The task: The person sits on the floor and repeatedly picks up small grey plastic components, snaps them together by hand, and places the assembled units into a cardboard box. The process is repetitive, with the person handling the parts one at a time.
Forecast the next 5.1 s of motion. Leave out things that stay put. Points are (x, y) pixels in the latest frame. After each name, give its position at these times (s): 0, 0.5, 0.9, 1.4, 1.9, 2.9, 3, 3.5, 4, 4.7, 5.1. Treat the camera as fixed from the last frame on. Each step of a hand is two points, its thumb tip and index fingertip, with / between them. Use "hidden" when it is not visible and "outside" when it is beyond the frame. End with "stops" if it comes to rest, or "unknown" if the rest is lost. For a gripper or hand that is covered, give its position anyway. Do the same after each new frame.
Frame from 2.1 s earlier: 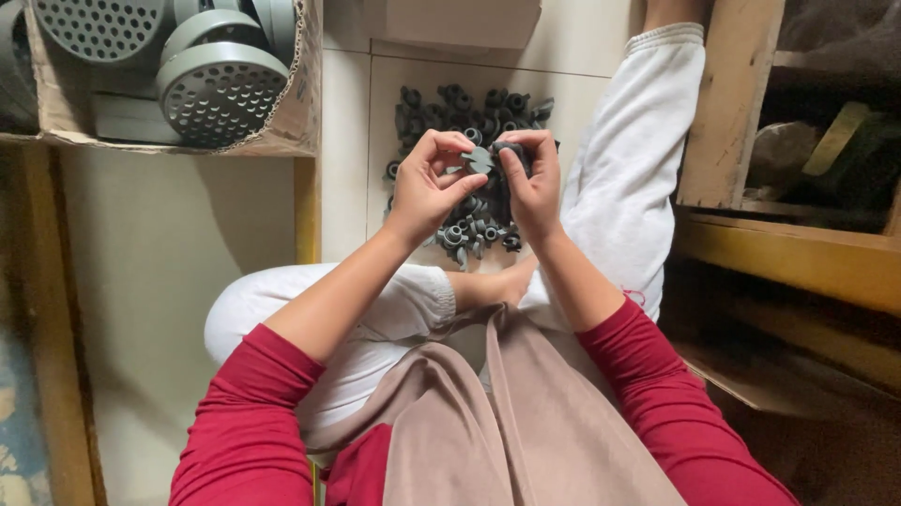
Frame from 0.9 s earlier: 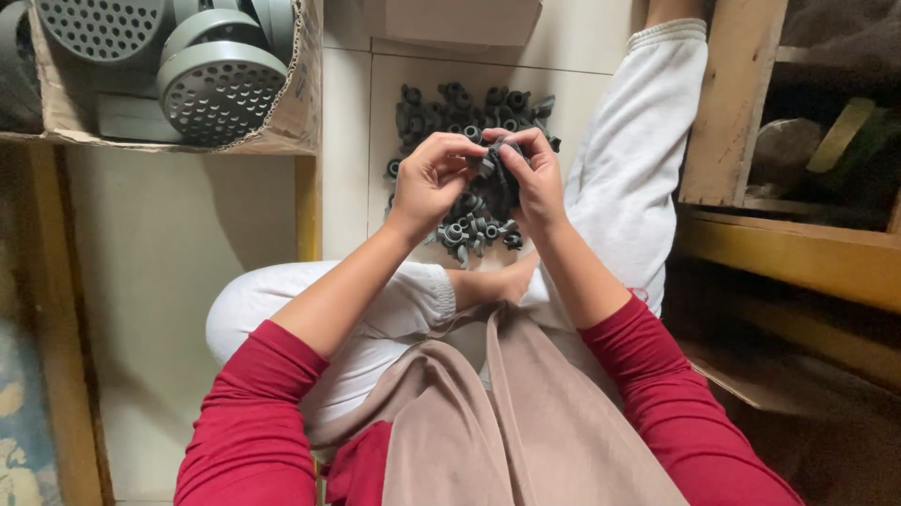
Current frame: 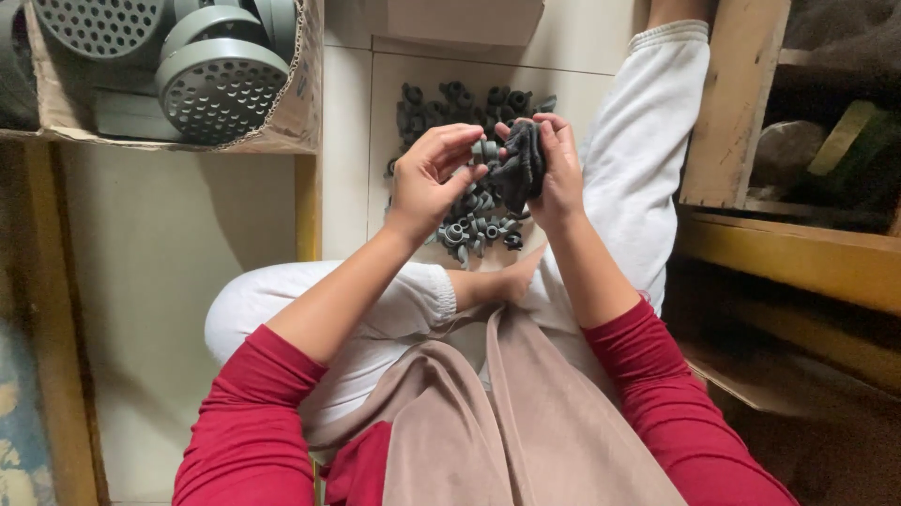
dark grey cloth: (520, 164) (503, 180) (508, 167) (521, 165) (513, 167) (489, 32) (486, 16) (503, 163) (480, 204) (507, 159) (505, 171)
small grey plastic fitting: (484, 150) (495, 150) (484, 160) (498, 168) (493, 170) outside outside outside hidden hidden hidden
small grey plastic fitting: hidden hidden hidden hidden hidden hidden hidden hidden (410, 173) (485, 156) (494, 158)
left hand: (488, 168)/(480, 129) (489, 176)/(500, 164) (490, 186)/(483, 158) (494, 191)/(494, 159) (483, 181)/(491, 156) (435, 192)/(413, 153) (424, 198)/(411, 164) (409, 188)/(389, 154) (402, 183)/(397, 167) (476, 168)/(480, 158) (490, 183)/(490, 177)
right hand: (547, 123)/(536, 120) (506, 144)/(485, 131) (501, 157)/(498, 146) (510, 155)/(509, 149) (509, 144)/(501, 135) outside outside (498, 121)/(487, 124) (464, 183)/(467, 163) (520, 136)/(498, 108) (508, 141)/(495, 132)

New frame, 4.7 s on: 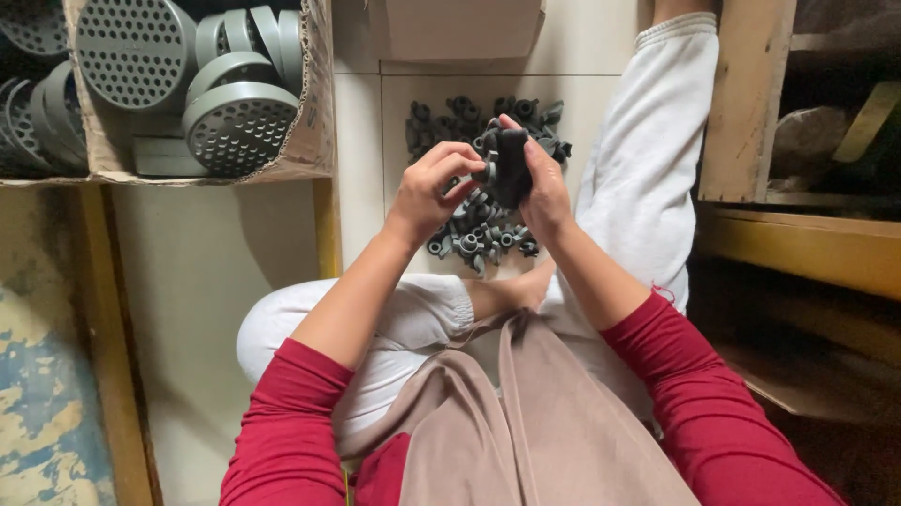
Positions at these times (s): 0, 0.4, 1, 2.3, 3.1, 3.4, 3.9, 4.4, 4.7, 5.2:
dark grey cloth: (511, 167) (510, 179) (504, 160) (516, 165) (515, 176) (503, 171) (513, 191) (511, 171) (506, 180) (512, 203)
small grey plastic fitting: (489, 166) (497, 167) (484, 160) (495, 163) (489, 166) (483, 159) (499, 180) (484, 167) (476, 186) (486, 169)
left hand: (481, 178)/(483, 169) (495, 192)/(493, 186) (477, 174)/(470, 155) (488, 174)/(477, 146) (493, 179)/(477, 163) (488, 174)/(468, 167) (494, 190)/(500, 170) (477, 171)/(476, 169) (471, 169)/(475, 186) (483, 187)/(482, 154)
right hand: (521, 144)/(498, 119) (510, 149)/(497, 141) (498, 179)/(492, 138) (508, 168)/(520, 159) (518, 147)/(522, 146) (503, 163)/(507, 154) (510, 166)/(512, 157) (482, 181)/(495, 161) (472, 195)/(483, 183) (500, 166)/(492, 165)

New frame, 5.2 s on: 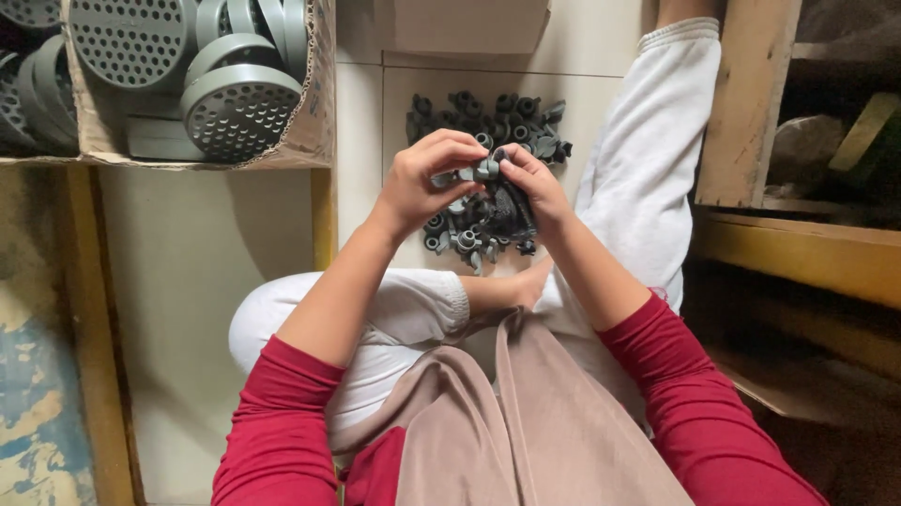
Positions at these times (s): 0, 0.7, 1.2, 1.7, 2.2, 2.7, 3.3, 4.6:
dark grey cloth: (512, 201) (521, 205) (519, 109) (496, 4) (511, 170) (492, 175) (496, 162) (509, 155)
small grey plastic fitting: (489, 166) (486, 186) (515, 53) outside hidden hidden hidden hidden
small grey plastic fitting: hidden hidden hidden hidden hidden (461, 154) (480, 144) (489, 157)
left hand: (486, 184)/(486, 150) (469, 166)/(467, 133) (453, 185)/(422, 132) (414, 188)/(412, 167) (411, 189)/(409, 178) (447, 159)/(454, 140) (469, 147)/(453, 123) (484, 169)/(488, 147)
right hand: (502, 164)/(494, 162) (508, 162)/(478, 172) (536, 48)/(512, 38) outside (506, 163)/(494, 144) (496, 154)/(479, 129) (505, 136)/(483, 117) (519, 123)/(512, 118)

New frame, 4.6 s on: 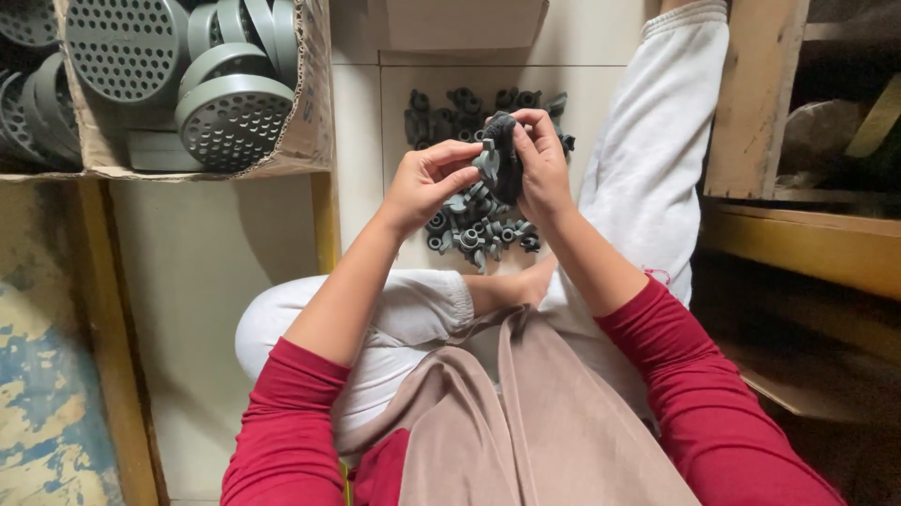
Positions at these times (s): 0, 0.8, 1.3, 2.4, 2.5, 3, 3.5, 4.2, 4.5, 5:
dark grey cloth: (505, 157) (501, 172) (503, 180) (499, 155) (499, 156) (487, 171) (503, 177) (506, 201) (497, 189) (504, 194)
small grey plastic fitting: (486, 160) (482, 161) (490, 152) (483, 139) (478, 143) (463, 175) (487, 153) stops
left hand: (481, 172)/(485, 149) (477, 174)/(478, 154) (483, 165)/(485, 148) (483, 163)/(477, 128) (485, 165)/(476, 130) (459, 163)/(470, 162) (487, 179)/(488, 148) (481, 167)/(476, 136) (482, 164)/(469, 131) (487, 172)/(478, 143)
right hand: (515, 124)/(508, 119) (489, 135)/(492, 134) (500, 136)/(494, 140) (498, 145)/(508, 137) (491, 148)/(506, 137) (456, 183)/(471, 174) (494, 146)/(504, 141) (495, 169)/(483, 156) (495, 151)/(501, 144) (491, 158)/(491, 151)

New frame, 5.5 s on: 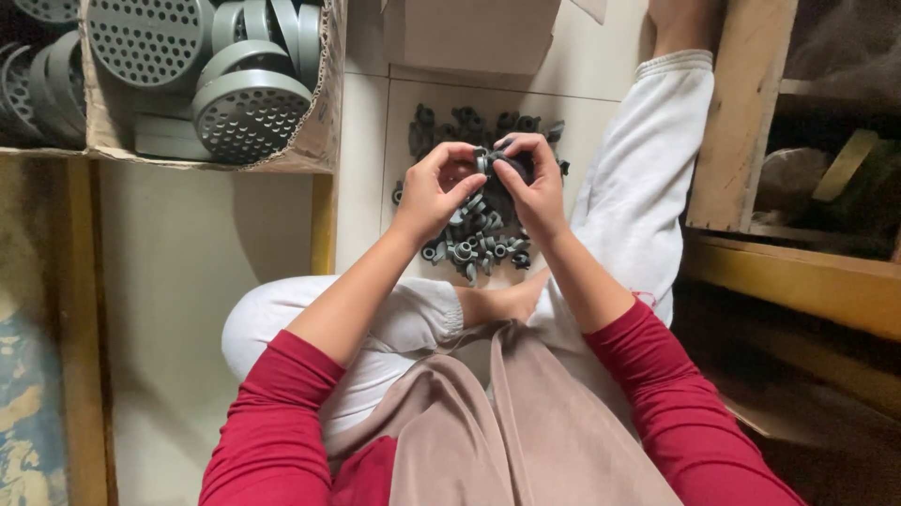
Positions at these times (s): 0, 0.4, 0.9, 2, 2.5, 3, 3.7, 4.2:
dark grey cloth: (508, 177) (506, 204) (502, 72) (506, 207) (487, 181) (504, 190) (515, 179) (511, 202)
small grey plastic fitting: (484, 162) (480, 159) (511, 11) hidden hidden hidden hidden hidden
small grey plastic fitting: hidden hidden hidden hidden (472, 175) (489, 188) (498, 195) (495, 184)
left hand: (484, 176)/(475, 152) (480, 171)/(477, 141) (454, 213)/(436, 170) (427, 191)/(432, 191) (463, 179)/(471, 165) (490, 197)/(490, 171) (495, 206)/(495, 184) (491, 200)/(490, 177)
right hand: (496, 160)/(508, 154) (502, 159)/(479, 136) (512, 10)/(508, 3) (506, 181)/(496, 166) (486, 186)/(473, 146) (511, 166)/(503, 149) (512, 163)/(510, 158) (507, 166)/(496, 166)

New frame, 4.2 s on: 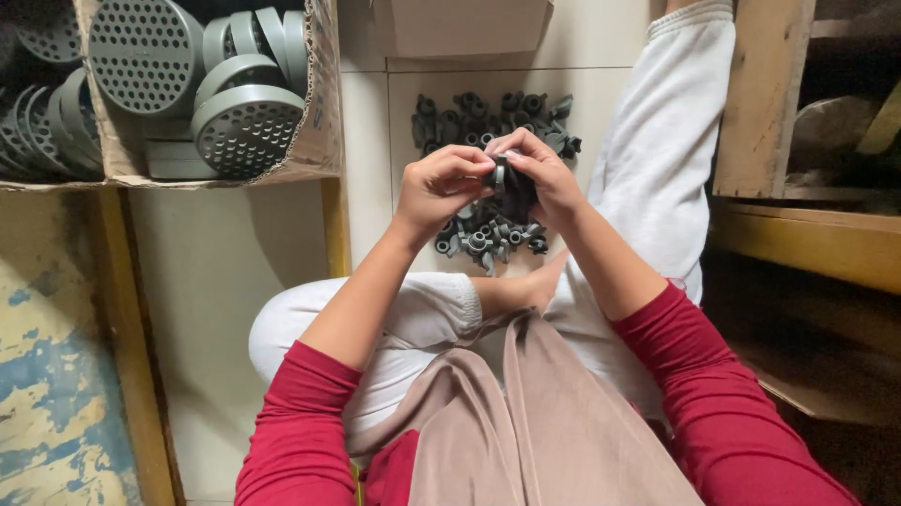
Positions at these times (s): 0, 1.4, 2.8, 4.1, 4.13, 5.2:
dark grey cloth: (517, 190) (511, 171) (521, 172) (512, 194) (511, 194) (496, 193)
small grey plastic fitting: (497, 173) (480, 158) (468, 141) (490, 153) (490, 151) (500, 155)
left hand: (494, 190)/(490, 167) (475, 169)/(469, 148) (465, 152)/(451, 136) (487, 165)/(482, 149) (484, 162)/(478, 147) (494, 168)/(495, 148)
right hand: (508, 153)/(498, 153) (487, 177)/(506, 164) (535, 162)/(525, 134) (514, 153)/(504, 147) (512, 156)/(503, 151) (519, 154)/(513, 148)

